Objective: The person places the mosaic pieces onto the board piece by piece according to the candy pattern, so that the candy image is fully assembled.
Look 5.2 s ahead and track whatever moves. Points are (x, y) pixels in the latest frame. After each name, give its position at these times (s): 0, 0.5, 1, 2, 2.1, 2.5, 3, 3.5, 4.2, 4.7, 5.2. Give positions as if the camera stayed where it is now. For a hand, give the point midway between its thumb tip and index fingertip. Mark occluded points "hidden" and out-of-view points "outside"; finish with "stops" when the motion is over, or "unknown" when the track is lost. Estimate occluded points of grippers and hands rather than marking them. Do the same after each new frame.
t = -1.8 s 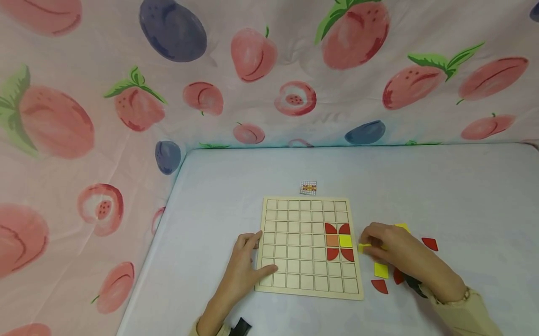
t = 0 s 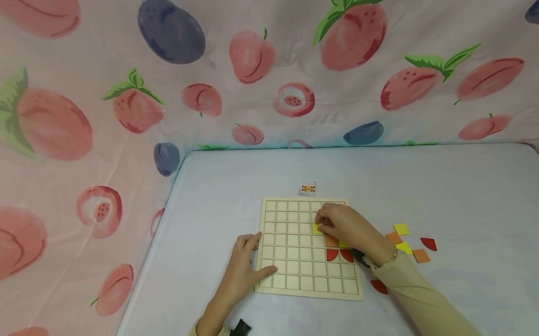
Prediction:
orange square tile: (376, 254) (376, 254) (376, 254) (376, 254) (376, 254) (365, 247) (334, 242) (322, 239) (317, 240) stops
right hand: (319, 228) (323, 227) (349, 230) (373, 256) (373, 257) (362, 248) (336, 242) (321, 239) (317, 241) (323, 239) (354, 238)

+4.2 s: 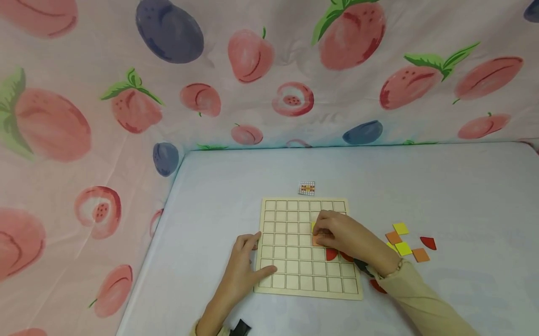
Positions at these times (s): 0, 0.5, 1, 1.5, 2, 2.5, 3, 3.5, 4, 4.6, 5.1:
yellow square tile: (379, 271) (379, 271) (379, 271) (379, 271) (380, 268) (380, 268) (365, 258) (337, 252) (320, 252) stops
right hand: (316, 241) (323, 239) (354, 238) (367, 255) (377, 271) (377, 270) (362, 259) (337, 254) (320, 253) stops

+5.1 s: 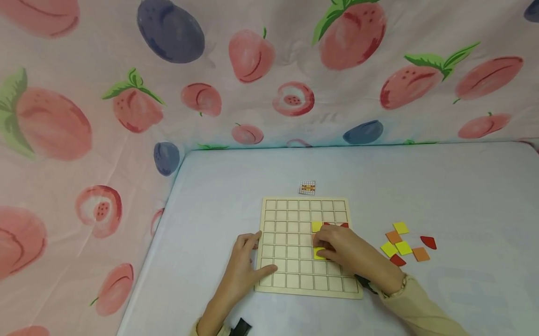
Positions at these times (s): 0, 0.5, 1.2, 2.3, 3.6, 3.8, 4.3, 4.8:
yellow square tile: (389, 249) (389, 249) hidden (388, 248) (363, 236) (350, 232) (325, 227) (309, 226)
right hand: (318, 252) (318, 255) (355, 252) (382, 254) (358, 239) (346, 234) (324, 229) (308, 225)

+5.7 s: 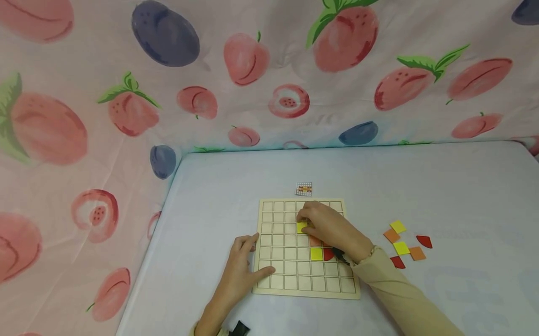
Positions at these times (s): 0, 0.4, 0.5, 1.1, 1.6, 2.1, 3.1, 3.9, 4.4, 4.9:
orange square tile: (392, 235) (392, 235) (392, 235) (392, 235) (392, 235) (392, 235) (390, 238) (369, 234) (346, 232) (326, 228)
right hand: (301, 228) (303, 227) (307, 227) (332, 228) (356, 229) (375, 236) (386, 242) (365, 233) (343, 231) (325, 229)

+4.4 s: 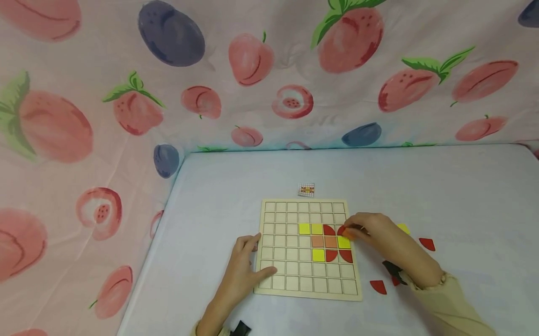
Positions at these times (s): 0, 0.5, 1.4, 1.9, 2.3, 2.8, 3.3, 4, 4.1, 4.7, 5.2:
orange square tile: (349, 233) (329, 229) (304, 240) stops
right hand: (345, 232) (327, 230) (301, 240) (303, 241) (303, 242) (307, 240) (331, 239) (364, 234) (368, 234) (386, 235) (391, 235)

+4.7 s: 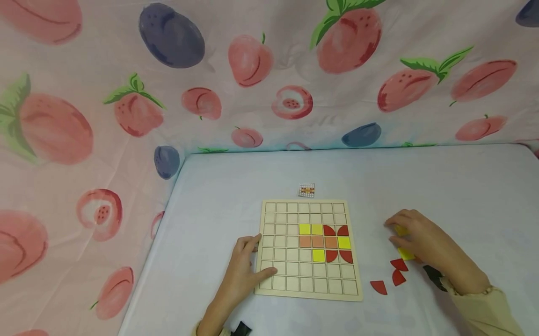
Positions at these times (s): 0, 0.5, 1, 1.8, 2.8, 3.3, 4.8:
yellow square tile: (401, 230) (402, 229) (400, 227) (392, 227) (350, 227) (333, 232) (304, 252)
right hand: (387, 235) (392, 235) (393, 232) (388, 231) (348, 230) (333, 234) (303, 249)

